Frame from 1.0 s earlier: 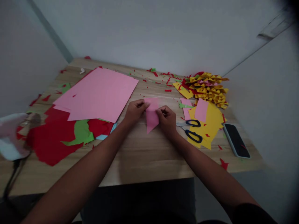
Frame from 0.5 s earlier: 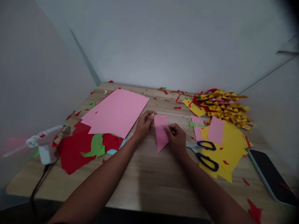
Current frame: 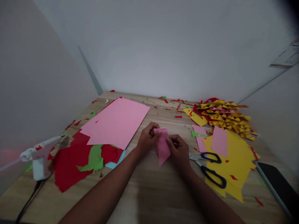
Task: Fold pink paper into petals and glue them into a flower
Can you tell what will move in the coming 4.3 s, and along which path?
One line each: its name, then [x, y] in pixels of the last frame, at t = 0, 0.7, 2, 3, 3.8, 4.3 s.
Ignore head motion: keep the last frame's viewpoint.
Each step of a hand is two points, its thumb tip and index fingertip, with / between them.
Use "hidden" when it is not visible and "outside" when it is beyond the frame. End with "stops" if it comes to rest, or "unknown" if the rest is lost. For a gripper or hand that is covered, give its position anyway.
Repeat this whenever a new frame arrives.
small folded pink paper: [163, 145] [159, 144] [164, 148] [162, 144] [160, 149] [165, 153]
left hand: [162, 131]/[159, 130] [162, 129]/[157, 134] [163, 130]/[159, 140] [165, 132]/[164, 137] [168, 135]/[169, 127] [168, 141]/[164, 133]
right hand: [167, 138]/[167, 140] [164, 140]/[166, 145] [170, 134]/[170, 140] [170, 135]/[174, 133] [168, 138]/[171, 134] [166, 140]/[169, 129]

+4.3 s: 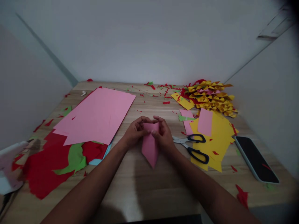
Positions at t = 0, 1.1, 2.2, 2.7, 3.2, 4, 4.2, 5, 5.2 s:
small folded pink paper: [150, 143] [146, 140] [148, 139] [165, 183] [166, 195] stops
left hand: [152, 131]/[149, 123] [147, 122]/[145, 118] [146, 118]/[143, 114] [151, 165]/[154, 161] [152, 181]/[157, 163] [153, 186]/[163, 169] [151, 186]/[162, 172] [149, 188]/[163, 169] [149, 188]/[162, 171]
right hand: [150, 130]/[154, 118] [151, 129]/[155, 123] [160, 122]/[158, 128] [165, 158]/[163, 150] [170, 171]/[164, 172] [172, 179]/[161, 172] [174, 178]/[161, 171] [172, 182]/[162, 170] [173, 184]/[165, 170]

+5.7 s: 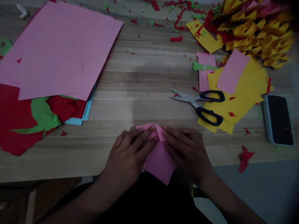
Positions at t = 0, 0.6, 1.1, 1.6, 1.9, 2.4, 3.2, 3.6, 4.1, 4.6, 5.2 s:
small folded pink paper: [159, 156] [158, 155] [158, 154] [159, 155] [160, 156] [163, 155] [168, 146] [166, 141] [163, 136] [163, 135] [163, 133]
left hand: [145, 148]/[157, 139] [146, 149]/[158, 139] [145, 149]/[154, 140] [146, 148]/[150, 140] [152, 153]/[162, 136] [151, 152]/[162, 137] [146, 164]/[151, 149] [144, 171]/[152, 160] [143, 169]/[150, 163] [143, 171]/[154, 164] [144, 168]/[156, 160]
right hand: [168, 142]/[160, 131] [167, 146]/[159, 137] [166, 146]/[160, 137] [167, 144]/[160, 138] [167, 144]/[159, 136] [177, 153]/[174, 140] [155, 176]/[151, 164] [169, 163]/[161, 163] [162, 152]/[165, 154] [161, 147]/[164, 151] [164, 143]/[167, 143]

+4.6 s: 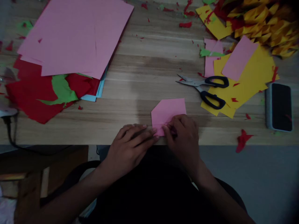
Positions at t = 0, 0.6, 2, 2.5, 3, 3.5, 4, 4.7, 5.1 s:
small folded pink paper: [167, 114] [167, 114] [168, 116] [167, 115] [166, 116] [170, 116] [165, 147] stops
left hand: [148, 145]/[158, 138] [148, 144]/[160, 136] [152, 142]/[162, 135] [156, 144]/[163, 136] [157, 151]/[164, 137] [149, 151]/[160, 136] [158, 130]/[157, 127] [154, 127]/[153, 122] [151, 129]/[154, 127]
right hand: [165, 126]/[168, 129] [168, 123]/[170, 123] [170, 128]/[172, 128] [168, 125]/[170, 128] [167, 125]/[171, 127] [184, 129]/[188, 123] [162, 123]/[164, 113] [165, 134]/[157, 130] [166, 132]/[157, 129]

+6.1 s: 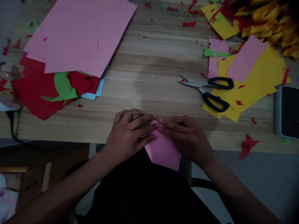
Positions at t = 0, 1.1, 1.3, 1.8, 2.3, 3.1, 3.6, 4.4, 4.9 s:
small folded pink paper: [162, 147] [162, 150] [162, 149] [162, 149] [163, 149] [164, 148] [161, 142] [161, 141] [168, 142]
left hand: [154, 135]/[159, 125] [150, 136]/[164, 132] [151, 136]/[164, 131] [148, 136]/[163, 132] [147, 138]/[162, 133] [150, 141]/[157, 125] [154, 126]/[160, 116] [154, 129]/[158, 119] [159, 139]/[159, 122]
right hand: [168, 133]/[155, 128] [168, 136]/[159, 134] [166, 136]/[157, 133] [167, 135]/[159, 133] [167, 135]/[162, 134] [180, 138]/[174, 132] [163, 132]/[165, 129] [161, 129]/[164, 124] [168, 111]/[165, 107]

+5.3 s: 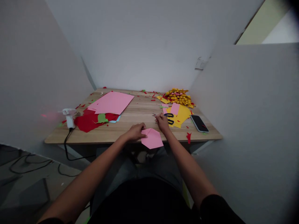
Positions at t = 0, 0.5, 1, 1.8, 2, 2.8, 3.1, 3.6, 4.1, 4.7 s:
small folded pink paper: [152, 138] [150, 118] [149, 120] [151, 125] [150, 124] [153, 124] [153, 123] [152, 127] [153, 128] [152, 130]
left hand: [146, 137]/[145, 131] [147, 113]/[147, 112] [144, 112]/[146, 112] [147, 113]/[148, 112] [146, 113]/[146, 112] [151, 116]/[151, 116] [153, 118]/[153, 117] stops
right hand: [153, 115]/[154, 116] [153, 116]/[154, 115] [154, 123]/[147, 120] [151, 117]/[151, 116] [148, 117]/[148, 116] unknown

